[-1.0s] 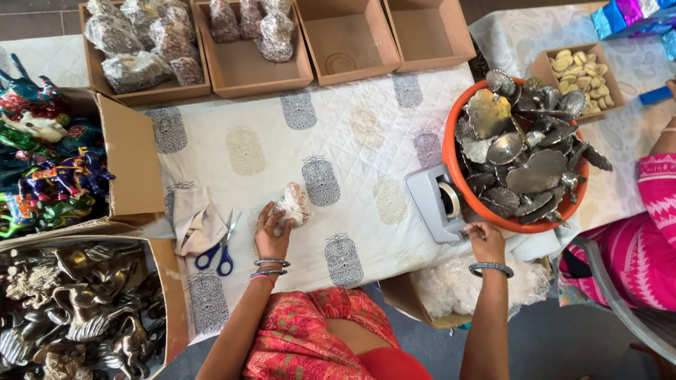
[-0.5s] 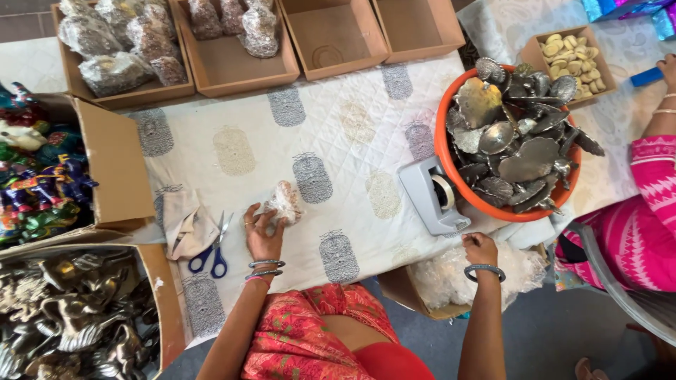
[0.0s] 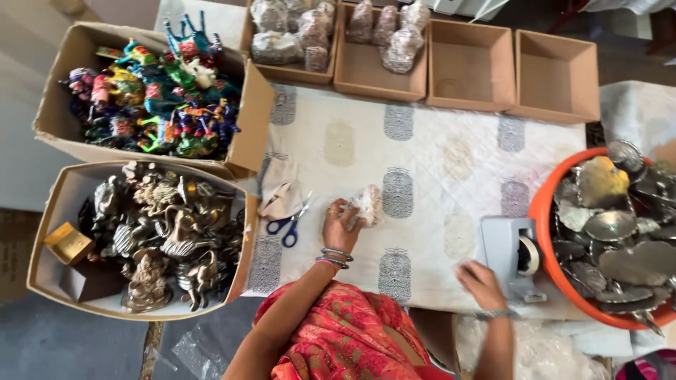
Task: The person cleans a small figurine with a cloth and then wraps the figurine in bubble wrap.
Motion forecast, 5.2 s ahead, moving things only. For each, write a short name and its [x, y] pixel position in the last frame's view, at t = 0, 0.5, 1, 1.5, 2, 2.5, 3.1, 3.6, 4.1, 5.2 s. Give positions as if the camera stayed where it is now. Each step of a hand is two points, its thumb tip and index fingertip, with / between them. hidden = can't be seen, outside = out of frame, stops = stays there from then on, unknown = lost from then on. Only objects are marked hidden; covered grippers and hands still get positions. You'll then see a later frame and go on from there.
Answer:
right hand: [458, 270]/[457, 276] [362, 204]/[368, 202] [372, 210]/[374, 209] [373, 213]/[385, 222] [387, 224]/[387, 225] [379, 227]/[380, 217] [384, 221]/[391, 201] [474, 275]/[474, 270] [531, 301]/[535, 297] [532, 317]/[533, 313]

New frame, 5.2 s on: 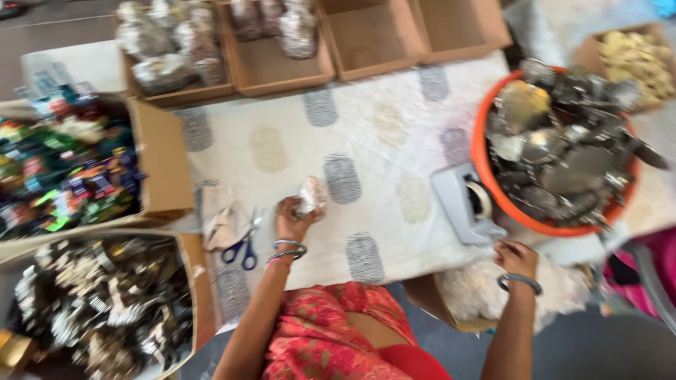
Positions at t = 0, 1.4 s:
right hand: [499, 244]/[499, 240] [323, 209]/[326, 206]

